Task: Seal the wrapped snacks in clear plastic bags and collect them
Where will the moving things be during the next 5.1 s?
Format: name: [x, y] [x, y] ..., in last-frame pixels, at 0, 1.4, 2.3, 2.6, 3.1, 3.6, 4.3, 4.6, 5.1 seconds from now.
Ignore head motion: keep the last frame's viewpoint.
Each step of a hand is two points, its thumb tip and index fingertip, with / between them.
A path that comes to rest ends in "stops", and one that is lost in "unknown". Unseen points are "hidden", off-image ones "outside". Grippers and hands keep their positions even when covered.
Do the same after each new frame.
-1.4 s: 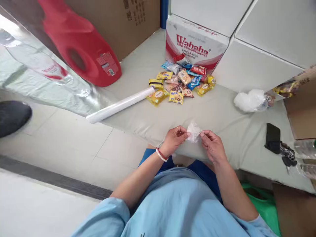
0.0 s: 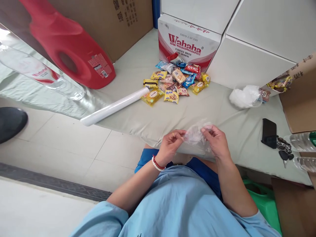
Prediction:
clear plastic sheet: [197, 136] [194, 122] [193, 118] [195, 112] [193, 118] [193, 123] [196, 129] [193, 126] [193, 123]
left hand: [184, 137]/[180, 144] [168, 109]/[164, 113] [180, 111]/[175, 118] [175, 109]/[172, 114] [173, 126]/[177, 117] [177, 125]/[176, 125] [178, 137]/[178, 135] [180, 141]/[178, 134] [189, 118]/[190, 108]
right hand: [202, 128]/[203, 129] [218, 126]/[227, 119] [207, 115]/[210, 118] [209, 117]/[213, 121] [210, 119]/[211, 109] [199, 127]/[194, 132] [206, 110]/[199, 111] [176, 103]/[172, 105] [194, 137]/[198, 122]

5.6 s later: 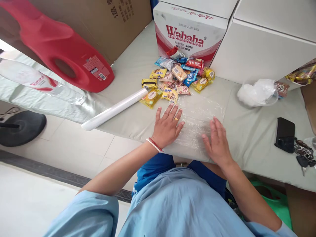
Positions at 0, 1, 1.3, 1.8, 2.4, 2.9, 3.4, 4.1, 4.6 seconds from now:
clear plastic sheet: [197, 122] [196, 131] stops
yellow snack packet with black stripe: [170, 95] [174, 85] [198, 121] [198, 124] [198, 124] [198, 124] [198, 124] hidden hidden
yellow snack packet with black stripe: [158, 73] [158, 73] [158, 73] [158, 73] [158, 73] [176, 77] [200, 122] [196, 121] [197, 122]
left hand: [182, 123]/[182, 110] [179, 131]/[179, 119] [178, 131]/[179, 119] [179, 131]/[179, 119] [179, 131]/[179, 119] [178, 131]/[179, 119] [178, 131]/[179, 119] [179, 131]/[180, 119] [176, 129]/[176, 116]
right hand: [203, 136]/[209, 119] [175, 83]/[175, 81] [197, 114]/[194, 118] [182, 83]/[185, 72] [166, 78]/[166, 69] [175, 72]/[178, 77] [204, 115]/[205, 111] [194, 126]/[194, 113] [193, 127]/[196, 111]

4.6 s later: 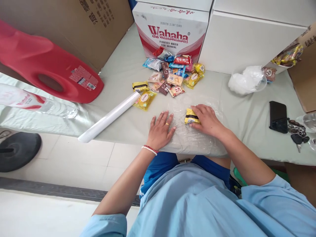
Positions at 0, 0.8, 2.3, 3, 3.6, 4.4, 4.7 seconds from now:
clear plastic sheet: [191, 128] [192, 124] [199, 115] [185, 119] [200, 113] [184, 113] [188, 112]
yellow snack packet with black stripe: [193, 117] [196, 117] [198, 116] [192, 118] [199, 113] [184, 113] [188, 112]
left hand: [174, 127]/[172, 114] [168, 129]/[169, 126] [193, 118]/[197, 118] [173, 109]/[170, 110] [195, 115]/[198, 118] [187, 123]/[192, 119] [188, 115]/[190, 112]
right hand: [190, 122]/[190, 106] [218, 141]/[215, 142] [192, 100]/[192, 100] [198, 121]/[187, 122] [204, 123]/[193, 124] [189, 107]/[187, 108] [193, 108]/[193, 110]

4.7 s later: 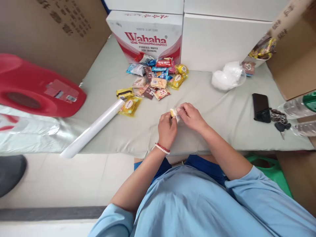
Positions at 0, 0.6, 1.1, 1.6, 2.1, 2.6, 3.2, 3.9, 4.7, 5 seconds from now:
clear plastic sheet: [174, 114] [246, 91] [260, 67] stops
yellow snack packet with black stripe: [174, 114] [246, 92] [260, 67] stops
clear plastic sheet: hidden hidden hidden hidden [221, 84] [188, 134] [182, 127] [179, 129] [183, 126] [180, 131]
left hand: [174, 117]/[176, 113] [186, 130]/[195, 122] [160, 135]/[165, 127] [160, 135]/[166, 127] [158, 135]/[161, 131] [172, 138]/[171, 138] [159, 134]/[157, 135] [146, 128]/[145, 131] [168, 107]/[169, 110] [151, 108]/[142, 103]
right hand: [178, 110]/[178, 112] [249, 96]/[256, 92] [261, 59]/[264, 59] [250, 60]/[244, 58] [223, 88]/[229, 85] [203, 125]/[202, 123] [190, 130]/[195, 129] [201, 126]/[205, 128] [205, 130]/[208, 131] [213, 123]/[214, 124]

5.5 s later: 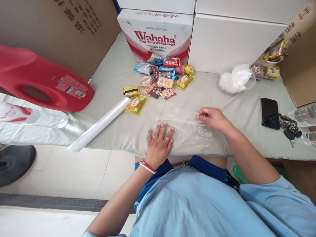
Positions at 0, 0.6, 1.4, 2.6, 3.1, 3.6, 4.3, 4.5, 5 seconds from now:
clear plastic sheet: [187, 130] [188, 119] [187, 123] stops
orange cracker packet: [165, 83] [165, 83] [165, 83] [185, 82] [186, 93] [186, 118] stops
red and cream snack packet: [167, 94] [167, 94] [167, 94] [167, 94] [167, 94] [167, 94] [167, 94] [166, 94] [195, 86]
left hand: [171, 140]/[174, 129] [174, 132]/[174, 121] [157, 126]/[160, 119] [179, 129]/[174, 114] unknown
right hand: [196, 118]/[197, 119] [178, 132]/[174, 125] [160, 141]/[156, 130] [187, 90]/[190, 78] [188, 99]/[188, 89] [189, 124]/[186, 112] [181, 94]/[179, 92] [172, 97]/[163, 92] [192, 85]/[190, 84]

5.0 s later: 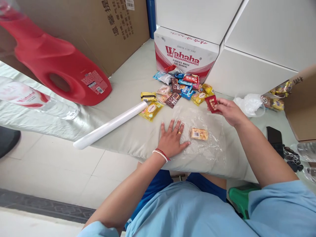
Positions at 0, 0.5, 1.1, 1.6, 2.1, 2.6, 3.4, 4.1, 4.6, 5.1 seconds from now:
clear plastic sheet: [202, 140] [202, 140] [202, 140] [202, 140] [200, 131] [198, 126] [203, 134] [194, 132] [207, 133] [194, 129]
red and cream snack packet: [213, 104] [200, 131] [198, 132] [202, 132] [202, 132] [202, 132] [202, 132] [197, 132] [202, 131] [195, 129]
right hand: [211, 104]/[208, 101] [202, 127]/[198, 127] [196, 137]/[195, 127] [209, 164]/[211, 141] [224, 138]/[221, 138] [222, 125]/[221, 123] [205, 122]/[200, 121] [201, 140]/[192, 137] [216, 130]/[211, 126] [204, 126]/[202, 127]

